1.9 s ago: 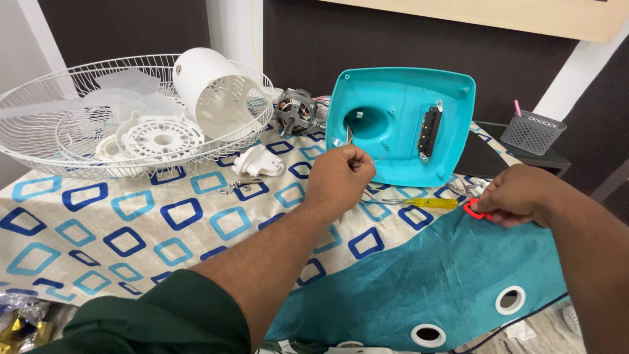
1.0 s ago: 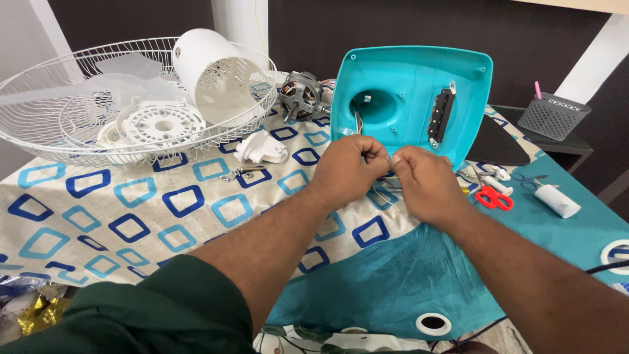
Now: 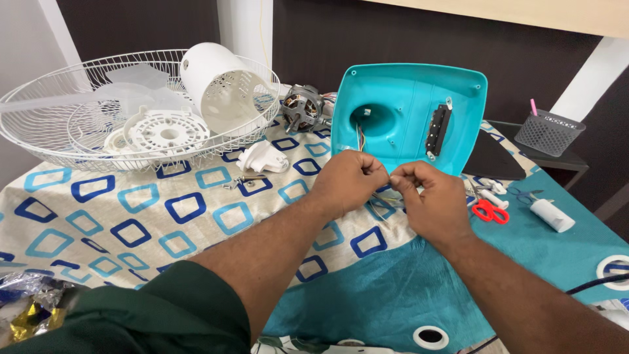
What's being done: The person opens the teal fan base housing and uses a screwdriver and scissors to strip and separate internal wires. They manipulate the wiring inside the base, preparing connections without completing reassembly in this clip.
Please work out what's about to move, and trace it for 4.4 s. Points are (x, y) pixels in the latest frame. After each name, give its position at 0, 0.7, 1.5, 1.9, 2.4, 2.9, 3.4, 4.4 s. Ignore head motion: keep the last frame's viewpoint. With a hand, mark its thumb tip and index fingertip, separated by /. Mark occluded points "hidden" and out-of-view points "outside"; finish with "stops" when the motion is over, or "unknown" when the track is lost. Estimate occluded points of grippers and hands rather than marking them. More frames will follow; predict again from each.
right hand: (393, 178)/(394, 176) (414, 160)/(408, 167) (404, 167)/(406, 186) (396, 177)/(398, 177) (404, 167)/(405, 185) (431, 150)/(415, 168) (406, 166)/(408, 184) (406, 167)/(409, 189)

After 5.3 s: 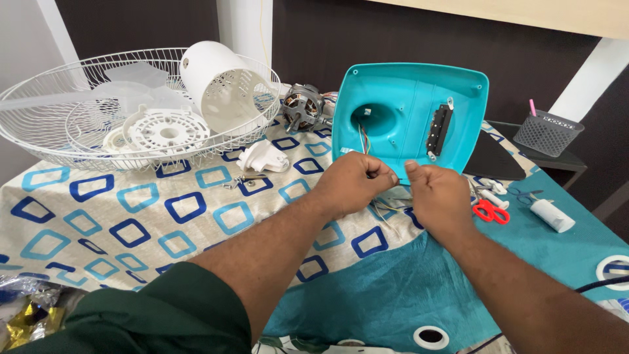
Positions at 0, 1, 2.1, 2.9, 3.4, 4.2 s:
left hand: (396, 180)/(388, 191) (394, 178)/(389, 187) (395, 174)/(390, 186) (398, 173)/(396, 177) (393, 171)/(390, 176) (391, 172)/(389, 177)
right hand: (409, 164)/(417, 194) (434, 152)/(416, 186) (430, 141)/(418, 171) (404, 168)/(408, 174) (408, 162)/(409, 186) (400, 172)/(403, 177)

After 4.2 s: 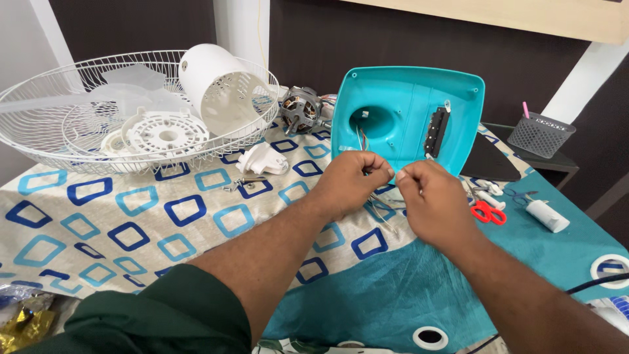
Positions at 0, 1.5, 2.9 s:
bundle of thin fan wires: (376, 194) (375, 193) (363, 180)
left hand: (391, 174)/(389, 179) (393, 170)/(391, 176) (350, 154)/(349, 157)
right hand: (399, 174)/(402, 179) (414, 160)/(412, 192) (384, 174)/(384, 162)

